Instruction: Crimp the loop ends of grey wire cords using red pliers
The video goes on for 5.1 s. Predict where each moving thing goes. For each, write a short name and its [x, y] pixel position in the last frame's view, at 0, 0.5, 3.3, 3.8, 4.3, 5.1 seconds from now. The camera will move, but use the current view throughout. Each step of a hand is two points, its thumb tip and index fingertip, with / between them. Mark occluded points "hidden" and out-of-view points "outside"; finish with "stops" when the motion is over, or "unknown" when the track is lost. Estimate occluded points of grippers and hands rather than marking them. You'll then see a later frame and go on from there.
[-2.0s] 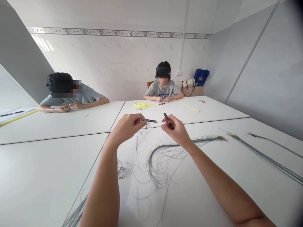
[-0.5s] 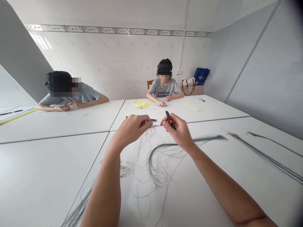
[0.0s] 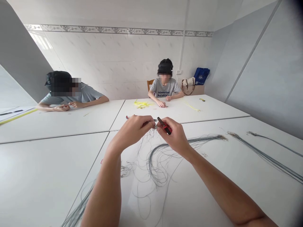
red-handled flat-nose pliers: [164, 125] [164, 125] hidden hidden [260, 123] [250, 116]
tangled bunch of grey wire cords: [151, 132] [152, 133] [133, 134] [134, 134] [137, 143] [138, 139]
grey wire cord with loop end: hidden hidden hidden hidden [262, 103] [239, 109]
left hand: [153, 123]/[152, 131] [154, 124]/[153, 132] [131, 127]/[131, 130] [136, 123]/[136, 127] [136, 129]/[134, 137] [138, 129]/[139, 131]

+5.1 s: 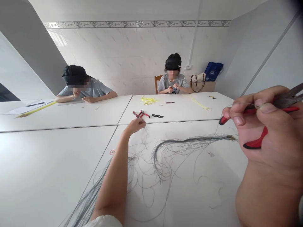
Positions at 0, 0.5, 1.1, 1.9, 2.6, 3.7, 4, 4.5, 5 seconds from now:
red-handled flat-nose pliers: [267, 115] [262, 111] [260, 111] [233, 104] [238, 104] [194, 116] [197, 116] [191, 123] [190, 123]
grey wire cord with loop end: [256, 107] [249, 106] [244, 107] hidden hidden [181, 119] [181, 120] [176, 118] [176, 118]
left hand: [144, 124]/[145, 126] [147, 128]/[145, 126] [142, 133]/[142, 132] [76, 90]/[97, 111] [140, 102]/[144, 116] [177, 119]/[177, 121] [173, 118]/[176, 121] [169, 116]/[172, 118] [171, 117]/[172, 121]
right hand: [249, 109]/[260, 111] [245, 108]/[254, 113] [241, 108]/[249, 112] [221, 97]/[226, 101] [225, 98]/[228, 104] [181, 117]/[185, 123] [185, 117]/[186, 124] [191, 121]/[190, 126] [190, 121]/[190, 126]

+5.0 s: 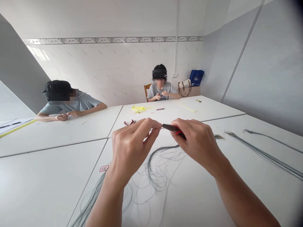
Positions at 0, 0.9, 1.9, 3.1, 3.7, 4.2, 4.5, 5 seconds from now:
red-handled flat-nose pliers: [176, 131] [176, 131] [176, 131] [178, 128] [182, 126] [180, 128] [180, 128] [206, 106]
grey wire cord with loop end: [161, 127] [162, 128] [162, 128] [164, 128] [165, 128] [166, 129] [166, 129] [187, 108]
left hand: [156, 127]/[157, 131] [156, 127]/[156, 131] [156, 127]/[157, 130] [156, 126]/[157, 132] [157, 127]/[158, 130] [157, 130]/[162, 132] [158, 131]/[162, 132] [150, 116]/[155, 122]
right hand: [175, 129]/[176, 133] [175, 130]/[176, 134] [174, 131]/[177, 136] [168, 128]/[171, 133] [170, 126]/[173, 132] [168, 128]/[172, 134] [168, 128]/[172, 135] [195, 107]/[196, 110]

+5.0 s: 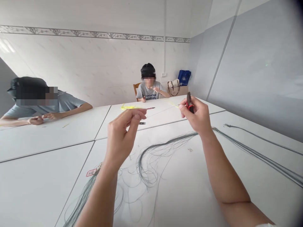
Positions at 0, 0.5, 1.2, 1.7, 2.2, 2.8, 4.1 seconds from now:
red-handled flat-nose pliers: [190, 104] [209, 121] [208, 129] [171, 131] [140, 129] [141, 127] [144, 124]
tangled bunch of grey wire cords: hidden hidden [125, 148] [127, 146] [129, 135] stops
grey wire cord with loop end: [173, 107] [205, 125] [204, 132] hidden hidden hidden hidden
left hand: [137, 115]/[143, 120] [146, 139]/[145, 146] [119, 139]/[120, 140] [126, 140]/[124, 141] [128, 129]/[128, 130] [131, 130]/[132, 129] [133, 130]/[133, 134]
right hand: [180, 106]/[181, 108] [206, 123]/[206, 125] [207, 131]/[206, 132] [168, 132]/[169, 134] [134, 131]/[135, 133] [134, 130]/[137, 132] [139, 128]/[140, 130]

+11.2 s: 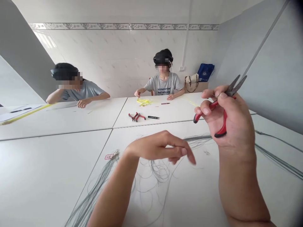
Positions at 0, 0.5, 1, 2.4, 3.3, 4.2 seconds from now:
red-handled flat-nose pliers: [223, 106] [211, 104] [214, 102] [183, 122] [178, 124] [179, 124]
grey wire cord with loop end: [213, 96] [202, 99] [202, 98] [163, 115] stops
left hand: [187, 153]/[193, 160] [83, 95]/[92, 80] [134, 103]/[142, 118] [156, 114]/[158, 119] [157, 116]/[157, 122] [153, 116]/[156, 120]
right hand: [216, 93]/[217, 99] [207, 93]/[208, 99] [207, 91]/[210, 98] [177, 121]/[175, 123] [173, 123]/[174, 126] [173, 124]/[173, 128]

